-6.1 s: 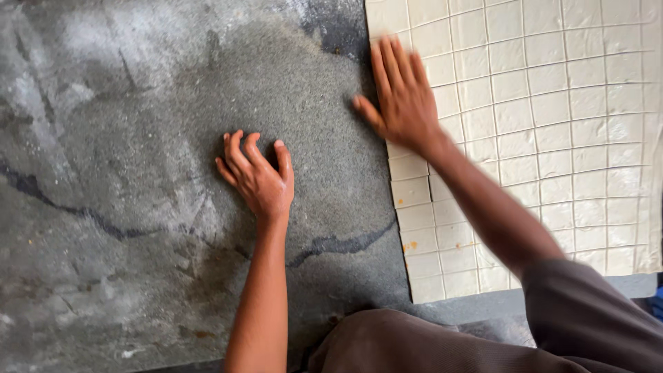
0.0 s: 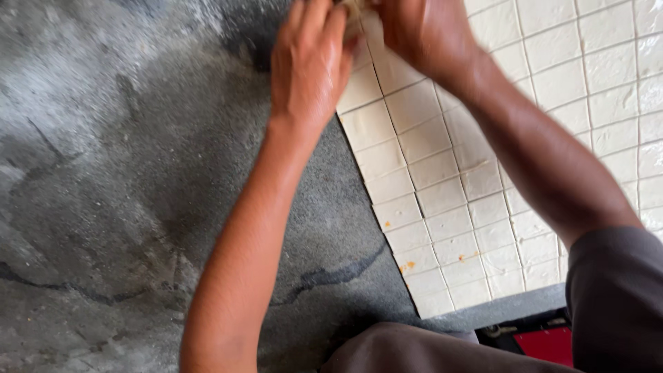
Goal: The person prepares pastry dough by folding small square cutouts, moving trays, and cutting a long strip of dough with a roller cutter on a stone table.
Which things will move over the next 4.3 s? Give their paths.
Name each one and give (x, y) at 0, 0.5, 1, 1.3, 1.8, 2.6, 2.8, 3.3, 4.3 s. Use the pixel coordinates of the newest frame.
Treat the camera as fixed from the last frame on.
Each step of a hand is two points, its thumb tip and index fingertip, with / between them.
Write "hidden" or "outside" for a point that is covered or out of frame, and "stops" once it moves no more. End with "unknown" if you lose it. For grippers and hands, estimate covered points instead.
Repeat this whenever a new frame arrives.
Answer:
small dough square: (359, 89) (359, 89) (359, 89) (359, 89) (359, 89) (359, 89) (371, 83) (377, 97) (338, 55)
small dough square: (397, 73) (397, 73) (397, 73) (397, 73) (397, 73) (397, 73) (390, 76) (394, 90) (369, 51)
small dough square: hidden (356, 48) (356, 48) (357, 46) (357, 60) (322, 20) (315, 36) stops
small dough square: hidden (376, 35) (376, 35) (372, 36) (377, 51) hidden hidden hidden hidden
small dough square: (350, 15) (345, 13) outside outside outside hidden hidden hidden hidden
left hand: (350, 35)/(341, 10) (343, 26)/(326, 4) (348, 38)/(331, 8) (350, 33)/(343, 25) (360, 71)/(354, 57) (345, 59)/(330, 24) (369, 86)/(359, 67) (383, 117)/(373, 93) (361, 90)/(348, 63)
right hand: (384, 10)/(383, 11) outside (393, 30)/(369, 8) (387, 24)/(361, 14) (400, 43)/(388, 32) unknown

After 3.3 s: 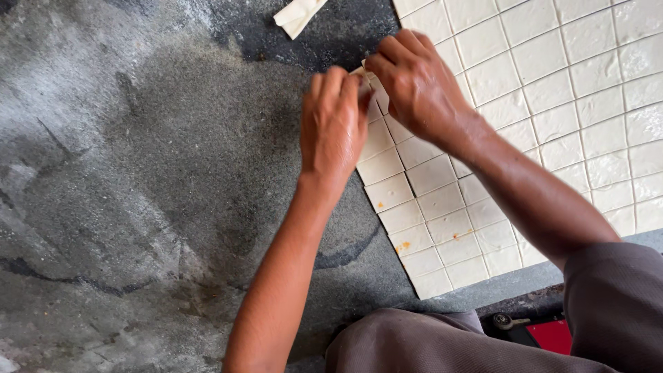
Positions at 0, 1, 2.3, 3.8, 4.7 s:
small dough square: (380, 167) (380, 167) (380, 167) (395, 164) (387, 169)
small dough square: (374, 139) (374, 139) (382, 133) (317, 100) (317, 100)
small dough square: (401, 127) (401, 127) (402, 138) (375, 85) (375, 85)
small dough square: (359, 77) (319, 38) hidden hidden hidden
small dough square: (372, 66) (347, 30) hidden hidden hidden
left hand: (367, 97)/(356, 74) (345, 72)/(330, 46) (378, 136)/(372, 121) (391, 166)/(388, 160) (391, 176)/(379, 159)
right hand: (392, 77)/(372, 62) (385, 49)/(366, 35) (414, 125)/(390, 109) (434, 152)/(402, 146) (438, 167)/(421, 151)

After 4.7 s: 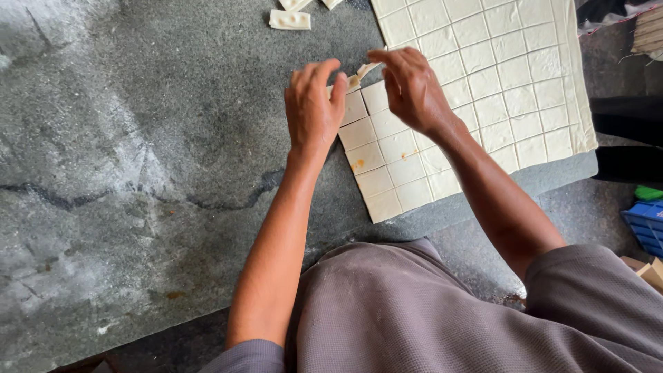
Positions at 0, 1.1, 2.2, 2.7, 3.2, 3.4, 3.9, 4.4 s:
small dough square: (356, 134) (356, 134) (356, 134) (364, 135) (368, 137) (371, 139) (367, 140) (339, 101)
small dough square: (388, 122) (388, 122) (388, 122) (378, 129) (384, 135) (385, 134) (388, 132) (380, 91)
small dough square: (352, 107) (358, 108) (330, 83) (317, 78) stops
small dough square: (377, 98) (373, 104) (366, 74) (371, 67) stops
small dough square: (344, 86) (315, 54) stops
small dough square: (368, 69) (369, 54) (369, 54) (369, 54) (369, 54) hidden hidden hidden
left hand: (347, 84)/(337, 70) (352, 101)/(348, 98) (333, 97)/(326, 83) (360, 129)/(358, 123) (364, 135)/(361, 132) (371, 151)/(366, 145) (362, 146)/(356, 136) (359, 134)/(350, 115)
right hand: (384, 75)/(370, 57) (386, 91)/(366, 83) (376, 82)/(365, 72) (390, 122)/(371, 110) (394, 132)/(381, 124) (398, 140)/(384, 132) (391, 130)/(383, 111) (391, 116)/(381, 104)

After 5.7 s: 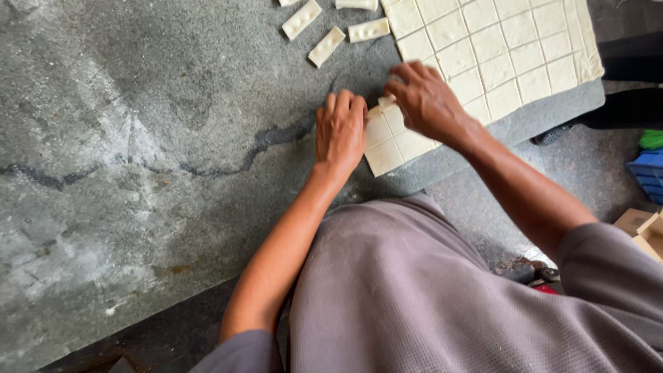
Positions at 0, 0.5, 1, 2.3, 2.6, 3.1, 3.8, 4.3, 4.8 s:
small dough square: (384, 157) (384, 157) (384, 157) (384, 157) (384, 157) (389, 156) (390, 147) (390, 152) (398, 160)
small dough square: (414, 144) (414, 144) (414, 144) (414, 144) (414, 144) (408, 151) (407, 159) (416, 154) (420, 152)
small dough square: (376, 132) (376, 132) (383, 132) (381, 135) (350, 93) (344, 96) stops
small dough square: (399, 120) (399, 120) (397, 122) (402, 129) (393, 94) stops
small dough square with orange spot: (371, 112) (341, 70) stops
small dough square: (387, 102) (385, 66) stops
left hand: (364, 118)/(361, 113) (369, 122)/(360, 95) (377, 122)/(375, 122) (377, 141)/(375, 135) (354, 115)/(348, 99) (386, 157)/(380, 148) (386, 149)/(381, 143) (388, 158)/(383, 149) (396, 191)/(392, 169)
right hand: (395, 100)/(387, 91) (398, 104)/(381, 91) (403, 115)/(390, 104) (412, 129)/(401, 120) (407, 105)/(399, 85) (409, 150)/(403, 139) (415, 162)/(412, 156) stops

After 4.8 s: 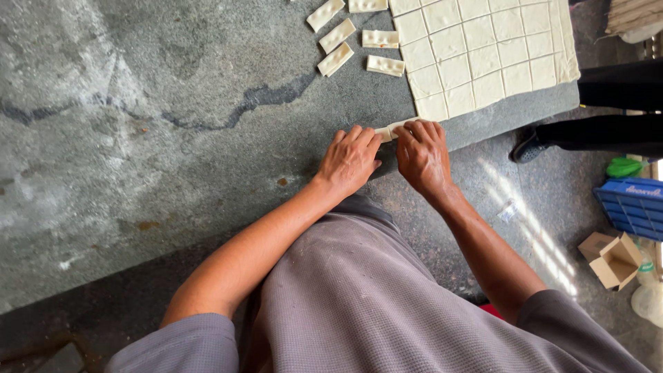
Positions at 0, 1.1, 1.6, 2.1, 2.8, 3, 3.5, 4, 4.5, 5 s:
left hand: (378, 164)/(376, 141) (256, 144)/(249, 123) (261, 143)/(253, 114) (291, 323)/(315, 302) (225, 231)/(222, 188) (237, 240)/(245, 204) (252, 235)/(253, 208) (251, 237)/(245, 217) (253, 236)/(242, 220) (251, 237)/(239, 221)
right hand: (399, 140)/(396, 129) (386, 264)/(450, 350) (297, 353)/(324, 371) outside outside outside outside outside outside outside

